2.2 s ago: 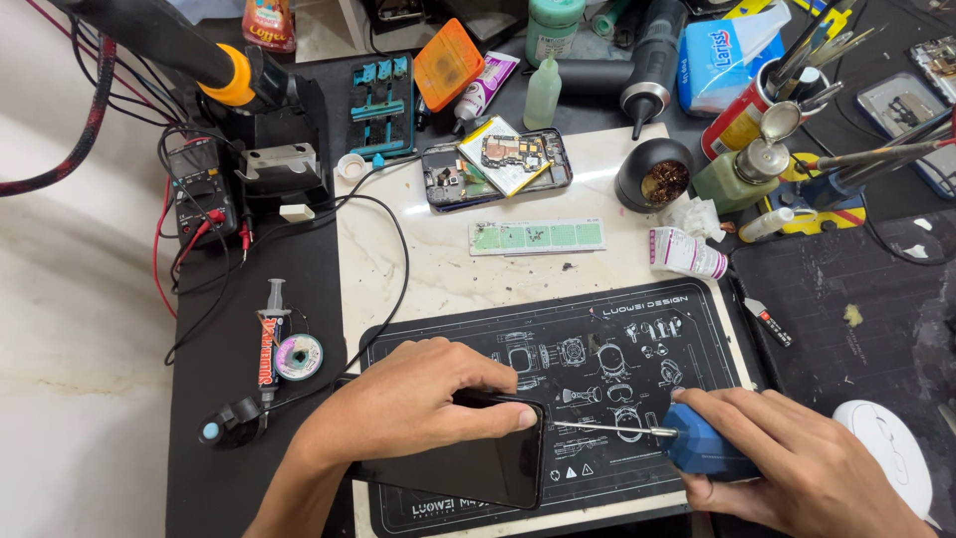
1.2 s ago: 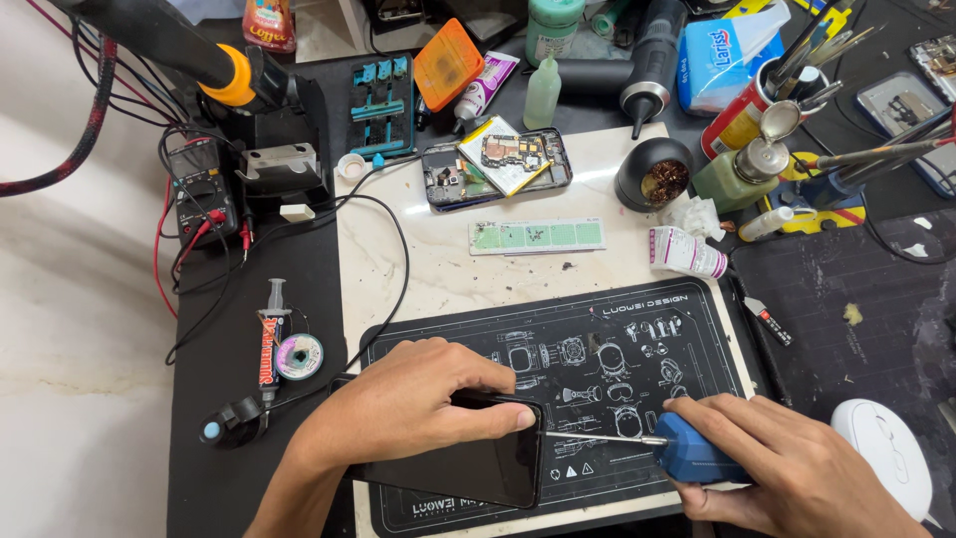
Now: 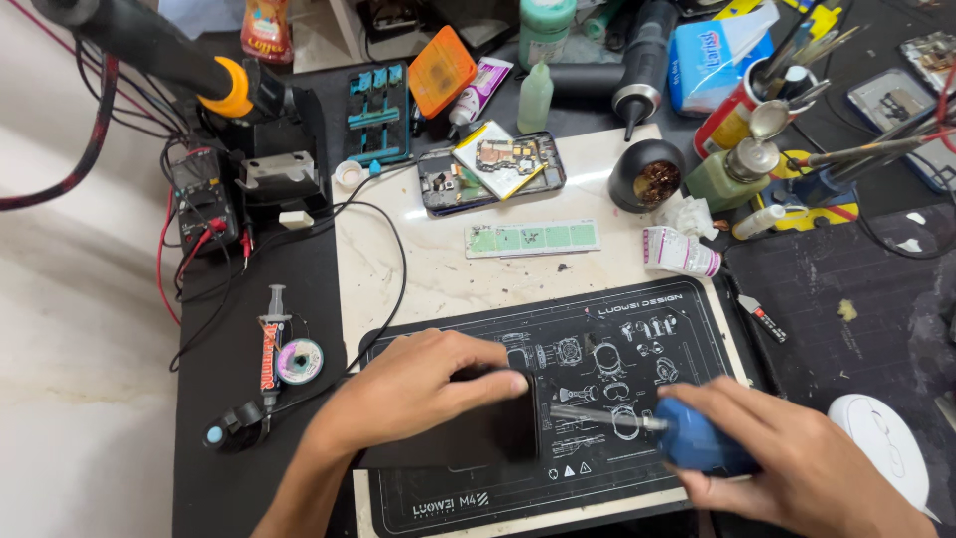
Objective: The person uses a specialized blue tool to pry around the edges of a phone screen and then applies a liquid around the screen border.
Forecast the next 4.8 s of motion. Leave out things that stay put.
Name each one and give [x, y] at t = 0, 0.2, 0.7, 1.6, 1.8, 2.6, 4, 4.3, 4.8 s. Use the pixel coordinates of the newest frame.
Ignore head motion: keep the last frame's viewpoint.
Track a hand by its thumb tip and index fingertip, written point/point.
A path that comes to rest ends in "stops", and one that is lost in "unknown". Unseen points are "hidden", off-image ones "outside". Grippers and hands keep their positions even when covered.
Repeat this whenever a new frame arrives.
black smartphone: [445, 423] [463, 395] [487, 408] [468, 451] [468, 451] [468, 451] [468, 417] [463, 425] [432, 457]
blue rotary tool with metal rod: [702, 439] [728, 402] [742, 408] [719, 463] [718, 469] [776, 442] [726, 410] [705, 421] [708, 416]
left hand: [516, 385]/[488, 393] [534, 367]/[516, 364] [546, 378]/[531, 341] [569, 449]/[547, 437] [559, 464]/[535, 449] [546, 488]/[510, 467] [540, 415]/[522, 338] [543, 409]/[528, 363] [513, 439]/[511, 413]
right hand: [690, 486]/[673, 393] [683, 436]/[683, 361] [718, 448]/[704, 371] [697, 521]/[668, 432] [710, 523]/[672, 434] [762, 497]/[721, 413] [693, 449]/[687, 370] [680, 457]/[662, 380] [687, 453]/[678, 374]

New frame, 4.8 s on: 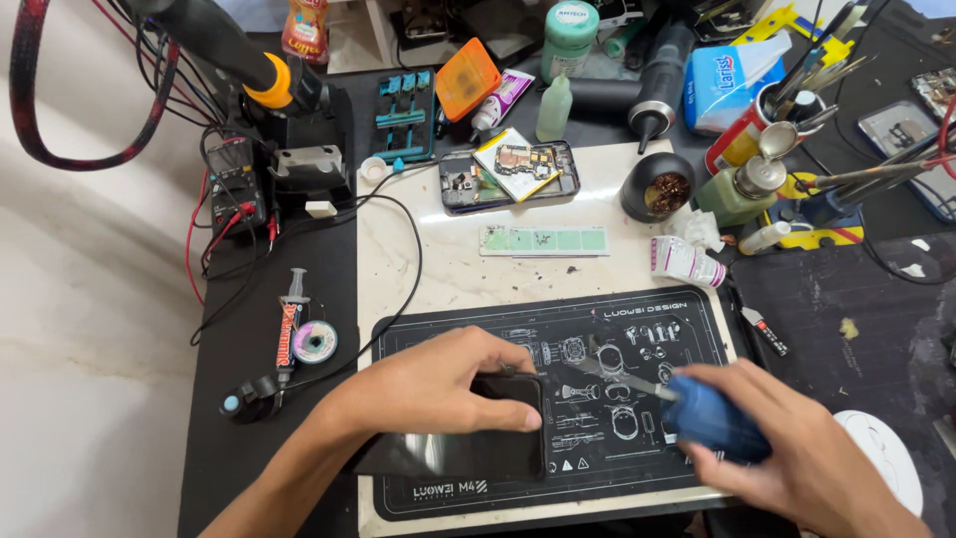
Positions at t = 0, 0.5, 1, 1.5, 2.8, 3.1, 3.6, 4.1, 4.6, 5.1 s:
black smartphone: [451, 433] [467, 416] [471, 418] [477, 418] [523, 444] [617, 389] [590, 349] [456, 305] [454, 308] [462, 315]
blue rotary tool with metal rod: [714, 420] [741, 375] [750, 367] [751, 370] [683, 472] [732, 444] [727, 436] [697, 432] [694, 425] [687, 422]
left hand: [528, 424]/[524, 403] [528, 413]/[525, 384] [536, 414]/[523, 397] [550, 416]/[538, 389] [623, 445]/[601, 372] [659, 423]/[638, 412] [665, 379]/[680, 365] [529, 339]/[527, 287] [521, 338]/[530, 311] [526, 345]/[540, 335]
right hand: [692, 455]/[686, 378] [709, 371]/[693, 320] [715, 353]/[715, 308] [707, 367]/[713, 312] [634, 480]/[645, 420] [697, 408]/[715, 372] [686, 412]/[700, 376] [670, 465]/[657, 386] [669, 453]/[669, 380] [662, 451]/[662, 378]

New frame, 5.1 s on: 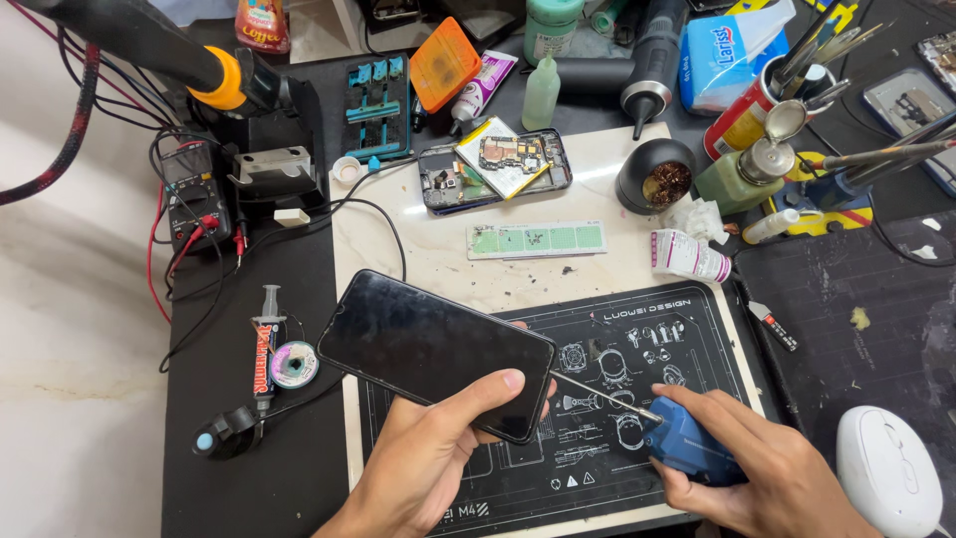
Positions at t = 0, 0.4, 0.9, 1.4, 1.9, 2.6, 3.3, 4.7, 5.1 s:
blue rotary tool with metal rod: [690, 441] [686, 442] [694, 439] [691, 445] [692, 444] [690, 447] [689, 449] [684, 459] [682, 463]
right hand: [664, 472]/[661, 393] [664, 475]/[659, 395] [667, 470]/[667, 389] [664, 475]/[663, 396] [661, 478]/[663, 394] [668, 480]/[663, 400] [669, 485]/[660, 400] [664, 489]/[653, 408] [659, 497]/[651, 414]

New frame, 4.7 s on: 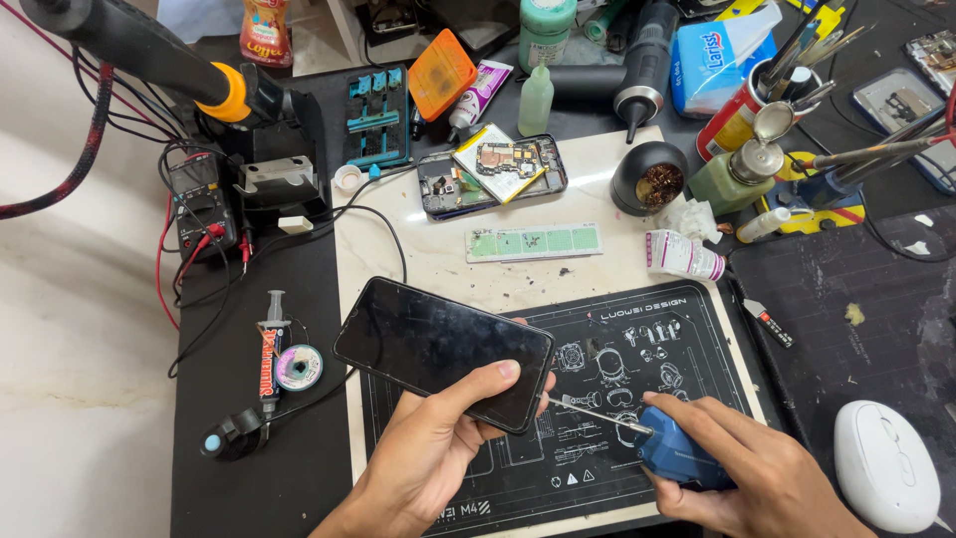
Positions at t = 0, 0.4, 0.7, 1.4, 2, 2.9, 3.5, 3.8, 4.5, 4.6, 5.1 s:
black smartphone: [442, 354] [440, 354] [437, 351] [431, 350] [423, 347] stops
left hand: [506, 367]/[526, 361] [505, 368]/[522, 353] [507, 370]/[519, 349] [502, 366]/[518, 350] [501, 363]/[505, 323] [506, 368]/[516, 347] [503, 367]/[507, 333] [505, 368]/[507, 334] [504, 366]/[508, 332] [504, 367]/[511, 336] [506, 367]/[505, 326]

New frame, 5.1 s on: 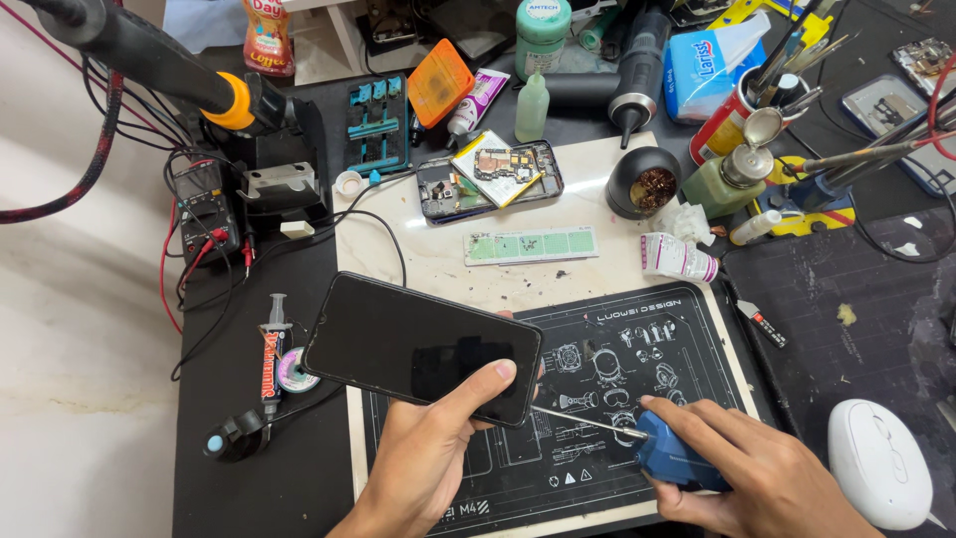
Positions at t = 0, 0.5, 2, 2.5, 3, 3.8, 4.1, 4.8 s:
blue rotary tool with metal rod: [680, 453] [679, 457] [682, 452] [686, 444] [690, 440] [695, 429] stops
right hand: [663, 487]/[650, 400] [663, 496]/[649, 404] [665, 487]/[652, 401] [670, 478]/[657, 394] [668, 474]/[661, 393] [665, 465]/[669, 380] stops

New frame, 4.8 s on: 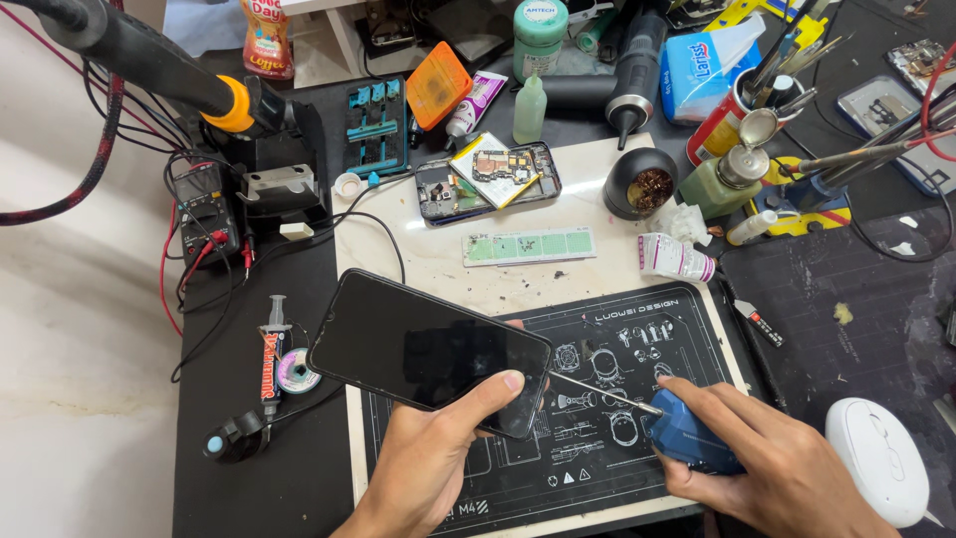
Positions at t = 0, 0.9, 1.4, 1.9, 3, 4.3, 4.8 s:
blue rotary tool with metal rod: [693, 432] [689, 440] [685, 453] [677, 462] [697, 449] [704, 438] [704, 442]
left hand: [512, 383]/[511, 335] [511, 381]/[511, 334] [510, 374]/[510, 329] [502, 367]/[503, 327] [503, 369]/[498, 321] [511, 398]/[513, 346] [508, 400]/[511, 345]
right hand: [664, 472]/[666, 386] [670, 474]/[661, 394] [667, 491]/[654, 403] [660, 507]/[646, 410] [673, 482]/[664, 396] [680, 469]/[675, 386] [682, 472]/[675, 391]

